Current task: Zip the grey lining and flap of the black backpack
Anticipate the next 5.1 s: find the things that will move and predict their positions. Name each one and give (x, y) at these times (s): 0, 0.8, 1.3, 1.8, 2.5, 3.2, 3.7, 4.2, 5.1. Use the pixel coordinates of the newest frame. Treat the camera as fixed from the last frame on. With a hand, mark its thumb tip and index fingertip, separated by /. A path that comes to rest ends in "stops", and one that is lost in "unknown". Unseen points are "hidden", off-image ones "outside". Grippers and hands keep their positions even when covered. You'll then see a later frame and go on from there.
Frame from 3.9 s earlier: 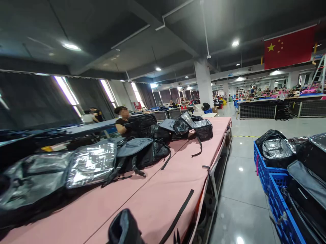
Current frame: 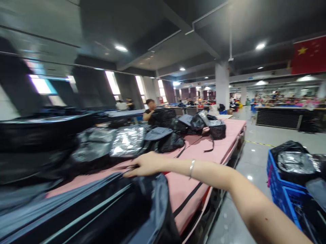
black thread snips with red ribbon: (131, 172) (120, 183) outside outside hidden hidden hidden hidden hidden

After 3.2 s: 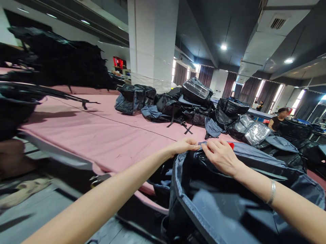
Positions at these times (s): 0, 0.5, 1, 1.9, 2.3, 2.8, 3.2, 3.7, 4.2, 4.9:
black thread snips with red ribbon: (205, 144) hidden hidden (200, 146) hidden hidden hidden (220, 140) (238, 146) (228, 149)
left hand: (203, 148)/(195, 152) (202, 147)/(195, 152) (202, 147)/(195, 152) (201, 150)/(199, 152) (203, 147)/(195, 152) (203, 148)/(194, 152) (203, 148)/(194, 152) (202, 147)/(196, 151) (217, 146)/(215, 149) (219, 150)/(213, 152)
right hand: (207, 151)/(204, 148) (208, 150)/(205, 145) (207, 152)/(204, 150) (200, 153)/(198, 146) (209, 150)/(209, 151) (206, 151)/(207, 153) (205, 152)/(206, 153) (220, 145)/(219, 140) (235, 152)/(235, 153) (230, 150)/(231, 150)

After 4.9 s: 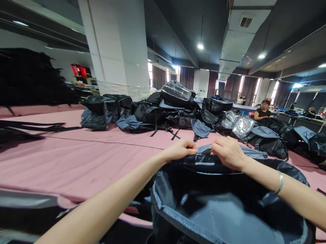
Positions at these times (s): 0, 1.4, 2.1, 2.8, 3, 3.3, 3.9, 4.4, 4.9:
black backpack with grey lining: (227, 198) (226, 199) (221, 192) (223, 193) (223, 193) (220, 193) (221, 192) (222, 191) (225, 194)
black thread snips with red ribbon: (209, 150) (220, 140) (243, 147) (239, 152) (238, 153) (234, 154) (229, 154) (242, 153) (245, 157)
left hand: (200, 153)/(194, 156) (200, 152)/(194, 157) (228, 156)/(225, 157) (227, 152)/(220, 156) (228, 153)/(220, 157) (227, 154)/(220, 158) (227, 153)/(219, 158) (225, 156)/(228, 158) (231, 159)/(231, 161)
right hand: (210, 150)/(213, 151) (221, 143)/(220, 143) (243, 148)/(242, 146) (243, 150)/(239, 151) (244, 151)/(240, 154) (239, 153)/(237, 153) (232, 154)/(231, 153) (246, 153)/(244, 152) (251, 153)/(249, 155)

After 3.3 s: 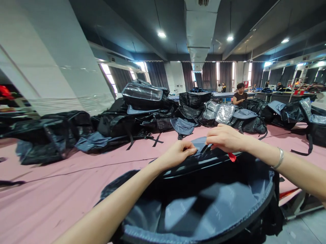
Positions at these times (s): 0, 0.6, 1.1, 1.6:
black thread snips with red ribbon: (206, 148) (201, 150) (213, 145) (216, 148)
left hand: (197, 151)/(191, 157) (197, 150)/(191, 157) (194, 154)/(200, 155) (202, 155)/(203, 157)
right hand: (210, 146)/(209, 146) (204, 149)/(203, 147) (216, 144)/(215, 143) (221, 143)/(221, 144)

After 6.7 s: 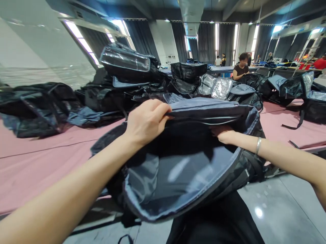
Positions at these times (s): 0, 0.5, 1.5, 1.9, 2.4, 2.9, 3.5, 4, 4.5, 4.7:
black backpack with grey lining: (186, 159) (201, 146) stops
black thread snips with red ribbon: (219, 156) (220, 165) (227, 170) (223, 179) (223, 178) (224, 179) (227, 176) (224, 178) stops
left hand: (168, 113)/(170, 113) (192, 158)/(194, 161) (208, 173)/(207, 177) (211, 173)/(210, 174) (212, 173)/(210, 174) (213, 173)/(211, 174) (213, 173)/(212, 173) (211, 171)/(211, 171) (215, 177)/(214, 172) (214, 173)/(215, 169)
right hand: (214, 133)/(209, 132) (225, 171)/(215, 173) (220, 168)/(222, 177) (222, 184)/(223, 181) (221, 182)/(221, 178) (221, 182)/(222, 179) (225, 179)/(225, 176) (221, 181)/(224, 179) stops

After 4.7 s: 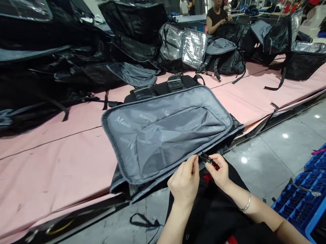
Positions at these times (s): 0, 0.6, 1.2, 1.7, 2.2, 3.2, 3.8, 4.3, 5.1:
black backpack with grey lining: (170, 136) (169, 135) (169, 135) (170, 136) (168, 136) (152, 141) (151, 140) (151, 139) (160, 137)
black thread snips with red ribbon: (208, 159) (209, 160) (204, 162) (216, 149) (215, 147) (201, 148) (198, 150) (195, 151) (206, 160)
left hand: (195, 161)/(196, 156) (194, 160)/(195, 156) (192, 161)/(194, 157) (191, 169)/(198, 170) (189, 155)/(190, 159) (174, 164)/(178, 171) (173, 163)/(178, 171) (174, 163)/(178, 170) (172, 166)/(183, 166)
right hand: (206, 165)/(207, 162) (209, 164)/(208, 159) (203, 165)/(202, 163) (210, 150)/(210, 149) (205, 148)/(210, 153) (207, 147)/(201, 145) (202, 148)/(197, 147) (202, 147)/(196, 148) (208, 162)/(203, 157)

